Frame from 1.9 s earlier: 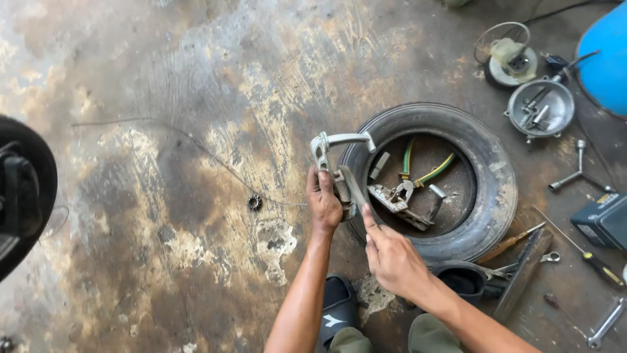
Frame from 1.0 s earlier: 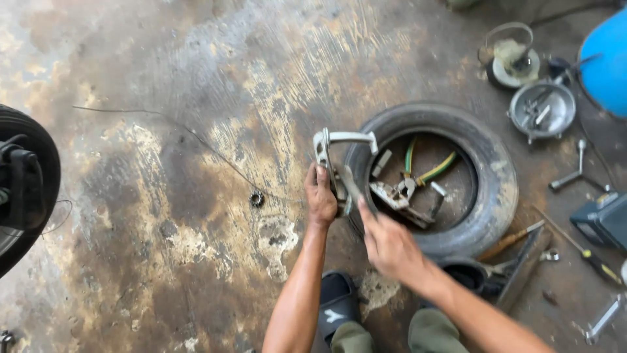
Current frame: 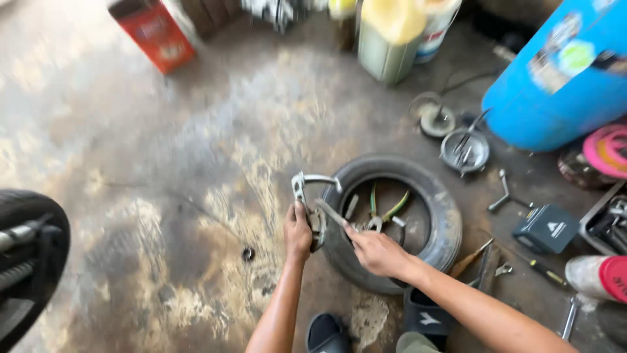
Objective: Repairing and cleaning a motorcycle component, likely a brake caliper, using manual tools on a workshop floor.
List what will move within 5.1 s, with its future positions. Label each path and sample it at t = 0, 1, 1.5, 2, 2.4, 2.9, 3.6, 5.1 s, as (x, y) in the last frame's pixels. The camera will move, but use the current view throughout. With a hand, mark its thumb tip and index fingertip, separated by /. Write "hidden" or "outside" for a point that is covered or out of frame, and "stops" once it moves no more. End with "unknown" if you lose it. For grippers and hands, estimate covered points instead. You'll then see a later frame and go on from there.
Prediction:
silver brake caliper with bracket: (308, 206) (348, 264) (402, 290) (372, 250) (396, 256) (410, 243) (397, 250) (374, 257)
file with yellow and grey handle: (346, 226) (472, 267) (566, 319) (581, 288) (564, 273) (506, 241) (508, 255) (508, 255)
wide flat rusty metal file: (488, 271) (488, 271) (488, 271) (488, 271) (488, 271) (488, 271) (514, 312) (418, 309)
left hand: (298, 202)/(310, 213) (341, 254)/(343, 240) (393, 302)/(409, 283) (367, 250)/(373, 232) (396, 259)/(402, 241) (414, 242)/(408, 229) (391, 255)/(399, 234) (367, 282)/(382, 259)
right hand: (357, 246)/(343, 224) (495, 284)/(472, 267) (577, 349)/(565, 298) (589, 306)/(575, 255) (575, 288)/(565, 260) (498, 249)/(504, 236) (515, 300)/(546, 296) (419, 338)/(418, 299)

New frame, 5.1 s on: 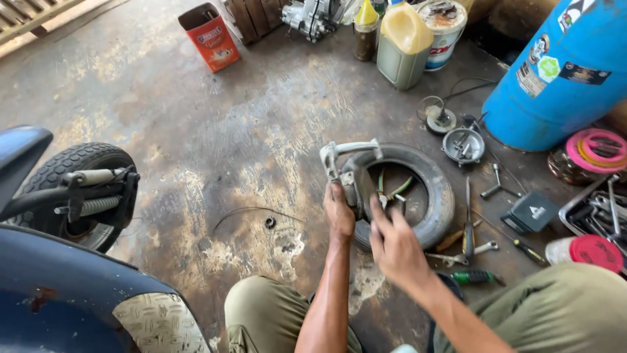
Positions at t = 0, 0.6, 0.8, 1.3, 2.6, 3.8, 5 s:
silver brake caliper with bracket: (343, 176) (346, 179) (341, 177) (349, 183) (340, 180) (328, 178) (346, 180)
wide flat rusty metal file: (369, 201) (373, 199) (370, 196) (372, 189) (363, 200) (361, 172) (372, 183)
left hand: (335, 186)/(351, 186) (344, 186)/(347, 177) (334, 184)/(348, 176) (349, 192)/(338, 175) (341, 190)/(333, 178) (319, 186)/(329, 169) (346, 188)/(333, 175)
right hand: (371, 226)/(368, 191) (371, 230)/(368, 199) (369, 237)/(365, 205) (370, 227)/(366, 191) (362, 242)/(361, 207) (381, 225)/(385, 197) (368, 218)/(364, 204)

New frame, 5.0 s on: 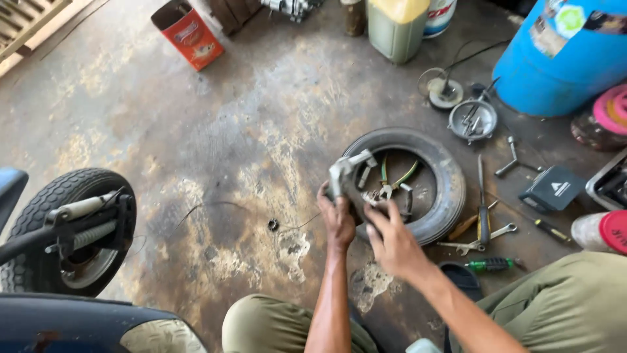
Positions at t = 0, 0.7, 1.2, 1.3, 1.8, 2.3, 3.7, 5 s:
silver brake caliper with bracket: (342, 184) (348, 183) (338, 188) (336, 188) (321, 183) (323, 177) (355, 173) (348, 179)
file with yellow and grey handle: (483, 202) (483, 202) (483, 202) (483, 202) (483, 202) (483, 202) (463, 193) (377, 228)
wide flat rusty metal file: (361, 206) (385, 207) (349, 157) (320, 137) (372, 213) (375, 245) (384, 269) (384, 269)
left hand: (342, 194)/(328, 180) (345, 196)/(335, 183) (324, 198)/(339, 175) (323, 198)/(337, 174) (307, 185)/(318, 176) (309, 176)/(311, 174) (343, 179)/(358, 172) (340, 195)/(349, 177)
right hand: (368, 227)/(362, 211) (373, 219)/(366, 199) (400, 222)/(399, 196) (396, 225)/(396, 199) (389, 248)/(394, 226) (384, 268)/(378, 250) (463, 204)/(457, 209) (381, 256)/(378, 226)

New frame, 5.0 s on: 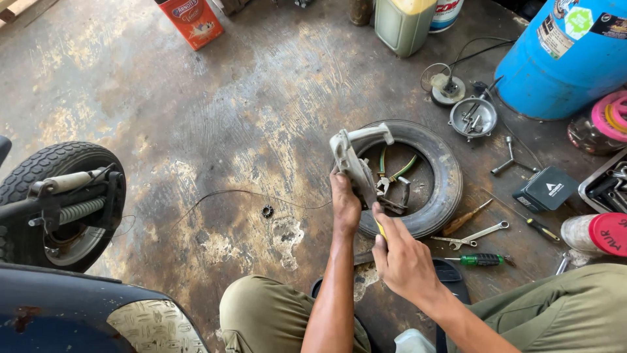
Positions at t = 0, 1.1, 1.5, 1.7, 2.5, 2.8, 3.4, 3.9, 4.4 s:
silver brake caliper with bracket: (349, 164) (344, 171) (359, 171) (367, 173) (364, 174) (368, 176) (366, 173) (363, 175) (378, 177)
file with yellow and grey handle: (377, 212) (432, 221) (458, 201) (469, 199) (460, 210) (455, 212) (441, 236) (468, 218) (462, 221)
left hand: (341, 178)/(350, 162) (331, 181)/(350, 167) (343, 178)/(363, 184) (352, 180)/(373, 183) (343, 179)/(369, 161) (349, 180)/(372, 167) (353, 182)/(360, 164) (347, 182)/(365, 170) (365, 185)/(371, 164)
right hand: (380, 239)/(378, 210) (432, 228)/(454, 209) (446, 196)/(456, 182) (419, 195)/(432, 174) (409, 198)/(393, 196) (402, 194)/(388, 196) (392, 217)/(388, 208) (398, 199)/(388, 194) (399, 198)/(390, 191)

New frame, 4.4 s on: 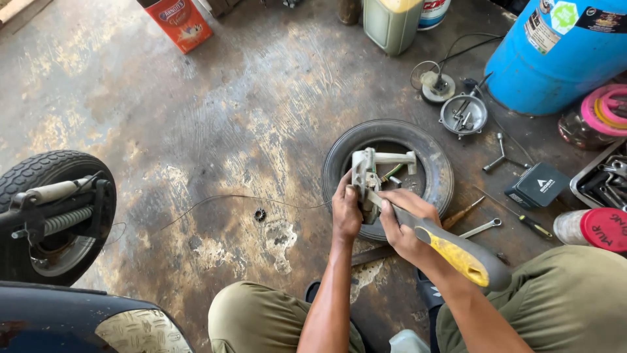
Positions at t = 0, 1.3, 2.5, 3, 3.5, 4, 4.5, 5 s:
silver brake caliper with bracket: (365, 177) (368, 173) (335, 172) (343, 172) (350, 173) stops
file with yellow and grey handle: (421, 232) (422, 234) (438, 222) (436, 224) (436, 223) (438, 224) (441, 226) (441, 229)
left hand: (351, 185)/(359, 164) (352, 182)/(356, 163) (316, 180)/(345, 161) (322, 182)/(350, 164) (330, 176)/(357, 171) (325, 178)/(356, 164) (325, 178)/(354, 163) (329, 175)/(357, 174)

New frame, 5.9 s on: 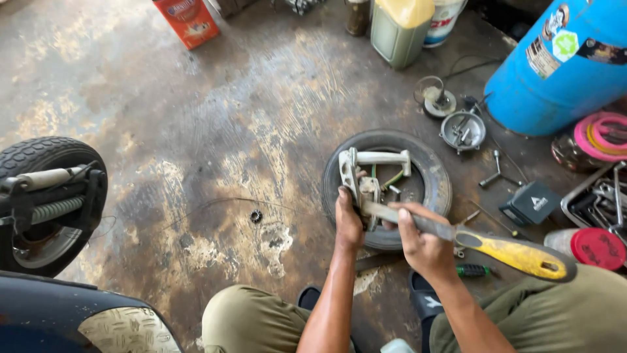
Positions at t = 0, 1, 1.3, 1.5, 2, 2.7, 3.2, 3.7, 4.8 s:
silver brake caliper with bracket: (358, 183) (350, 189) (346, 189) (349, 187) (349, 186) (347, 178) (343, 183) (348, 182) (352, 177)
file with yellow and grey handle: (456, 234) (449, 265) (453, 263) (449, 253) (444, 255) (402, 278) (405, 281) (406, 280) (402, 271)
left hand: (340, 191)/(365, 175) (332, 198)/(357, 175) (329, 200)/(354, 172) (335, 201)/(358, 171) (333, 197)/(357, 171) (335, 190)/(353, 172) (327, 194)/(351, 170) (333, 191)/(357, 170) (341, 184)/(356, 184)
right hand: (400, 214)/(388, 207) (397, 232)/(387, 224) (401, 228)/(391, 219) (399, 220)/(390, 209) (395, 220)/(387, 208) (377, 240)/(372, 220) (371, 247)/(369, 226) (374, 246)/(371, 228) (382, 243)/(369, 222)

